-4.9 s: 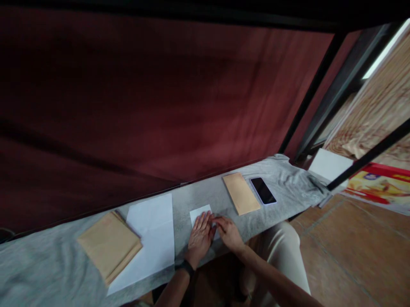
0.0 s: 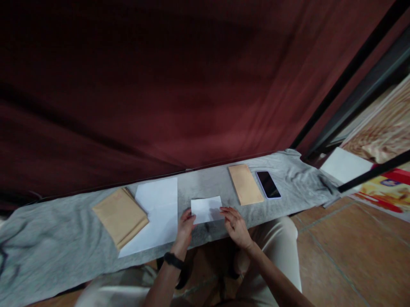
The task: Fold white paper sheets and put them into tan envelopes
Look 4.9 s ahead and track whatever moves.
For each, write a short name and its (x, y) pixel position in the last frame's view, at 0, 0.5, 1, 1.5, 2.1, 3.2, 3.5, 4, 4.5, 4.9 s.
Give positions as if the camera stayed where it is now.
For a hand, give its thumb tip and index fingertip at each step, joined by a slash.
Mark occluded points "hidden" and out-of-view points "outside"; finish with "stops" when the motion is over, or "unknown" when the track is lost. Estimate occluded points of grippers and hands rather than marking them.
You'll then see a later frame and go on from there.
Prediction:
left hand: (197, 215)/(194, 210) (197, 212)/(196, 213) (200, 212)/(198, 214) (205, 217)/(202, 216) (203, 216)/(199, 214) (208, 214)/(205, 202) (209, 213)/(204, 201) (209, 213)/(204, 201) (209, 214)/(204, 202) (206, 215)/(205, 202)
right hand: (225, 219)/(217, 214) (213, 219)/(212, 207) (223, 212)/(225, 200) (226, 209)/(224, 211) (226, 206)/(225, 205) (214, 213)/(214, 201) (213, 213)/(214, 201) (214, 212)/(215, 201) (214, 213)/(216, 201) (211, 213)/(209, 202)

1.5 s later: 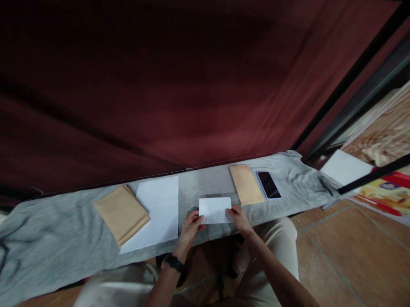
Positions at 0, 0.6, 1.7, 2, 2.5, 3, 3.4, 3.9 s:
folded white paper: (215, 210) (215, 208) (214, 204) (214, 207) (213, 211) (212, 211) (213, 211) (209, 216)
left hand: (206, 216)/(203, 215) (204, 215)/(200, 213) (209, 213)/(206, 201) (210, 212)/(205, 200) (210, 212)/(205, 200) (209, 213)/(205, 201) (207, 214)/(206, 201) (203, 219)/(200, 207)
right hand: (226, 209)/(225, 211) (227, 206)/(226, 205) (214, 213)/(215, 201) (214, 213)/(215, 200) (215, 212)/(216, 200) (215, 212)/(217, 200) (212, 212)/(210, 201) (221, 211)/(221, 200)

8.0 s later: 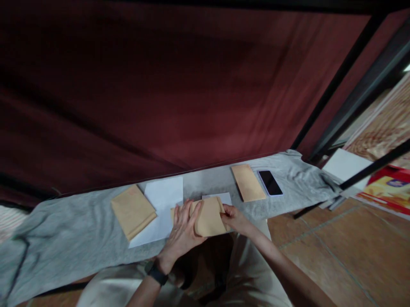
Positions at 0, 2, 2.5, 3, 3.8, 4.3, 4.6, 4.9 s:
tan envelope: (200, 218) (208, 229) (211, 228) (200, 224) (184, 218) (180, 219) (180, 219) (177, 221)
left hand: (203, 234)/(199, 203) (209, 242)/(221, 218) (206, 240)/(219, 218) (199, 237)/(212, 214) (187, 228)/(185, 204) (183, 228)/(181, 205) stops

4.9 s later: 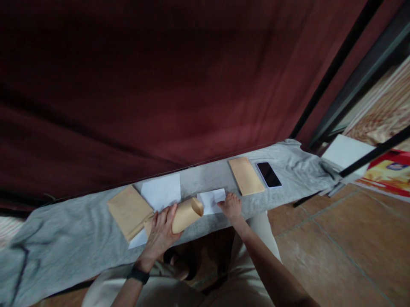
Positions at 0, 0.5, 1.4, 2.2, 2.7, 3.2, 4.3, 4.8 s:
folded white paper: (211, 202) (217, 199) (215, 204) (215, 208) (215, 204) (221, 198) hidden hidden
tan envelope: (174, 220) (175, 219) (177, 218) (190, 215) (193, 213) (199, 204) (203, 193) (209, 188)
left hand: (179, 227)/(176, 205) (179, 229)/(176, 205) (184, 229)/(181, 203) (196, 227)/(194, 200) (199, 224)/(198, 197) (202, 217)/(194, 197) (207, 203)/(204, 202) (210, 197)/(206, 194)
right hand: (221, 203)/(226, 198) (226, 199)/(227, 199) (227, 202)/(227, 205) (215, 206)/(213, 212) (213, 209)/(212, 215) (217, 201)/(216, 210) (224, 200)/(222, 203) (228, 202)/(225, 205)

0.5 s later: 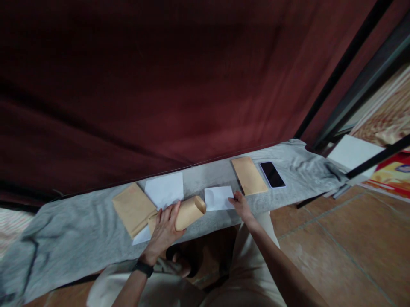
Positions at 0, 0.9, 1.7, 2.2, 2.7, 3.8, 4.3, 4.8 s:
folded white paper: (219, 198) (217, 203) (217, 207) (217, 203) (224, 197) hidden hidden hidden
tan envelope: (177, 217) (180, 217) (193, 214) (195, 212) (201, 203) (205, 192) (212, 187) (211, 189)
left hand: (181, 227)/(179, 203) (186, 227)/(184, 201) (198, 226)/(197, 198) (201, 223)/(200, 196) (204, 216)/(197, 196) (210, 202)/(207, 201) (212, 196)/(209, 193) (207, 196)/(205, 191)
right hand: (228, 198)/(229, 199) (229, 201)/(230, 204) (217, 205)/(215, 211) (216, 208)/(214, 214) (220, 200)/(218, 209) (226, 199)/(224, 202) (230, 201)/(228, 204) (231, 204)/(228, 200)

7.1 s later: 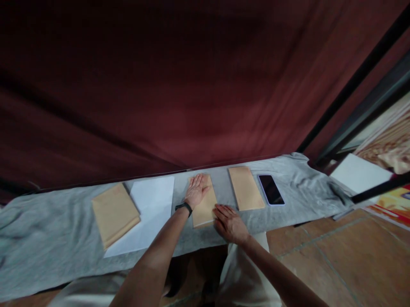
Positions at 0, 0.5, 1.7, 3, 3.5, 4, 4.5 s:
left hand: (208, 188)/(206, 177) (210, 188)/(211, 179) (219, 226)/(219, 209) (202, 227)/(207, 223) (201, 223)/(204, 225) (200, 221)/(202, 224) (199, 224)/(204, 220)
right hand: (217, 223)/(213, 212) (217, 222)/(211, 212) (221, 219)/(215, 214) (214, 221)/(209, 219) (215, 220)/(211, 219) (211, 228)/(205, 220) (209, 237)/(207, 221)

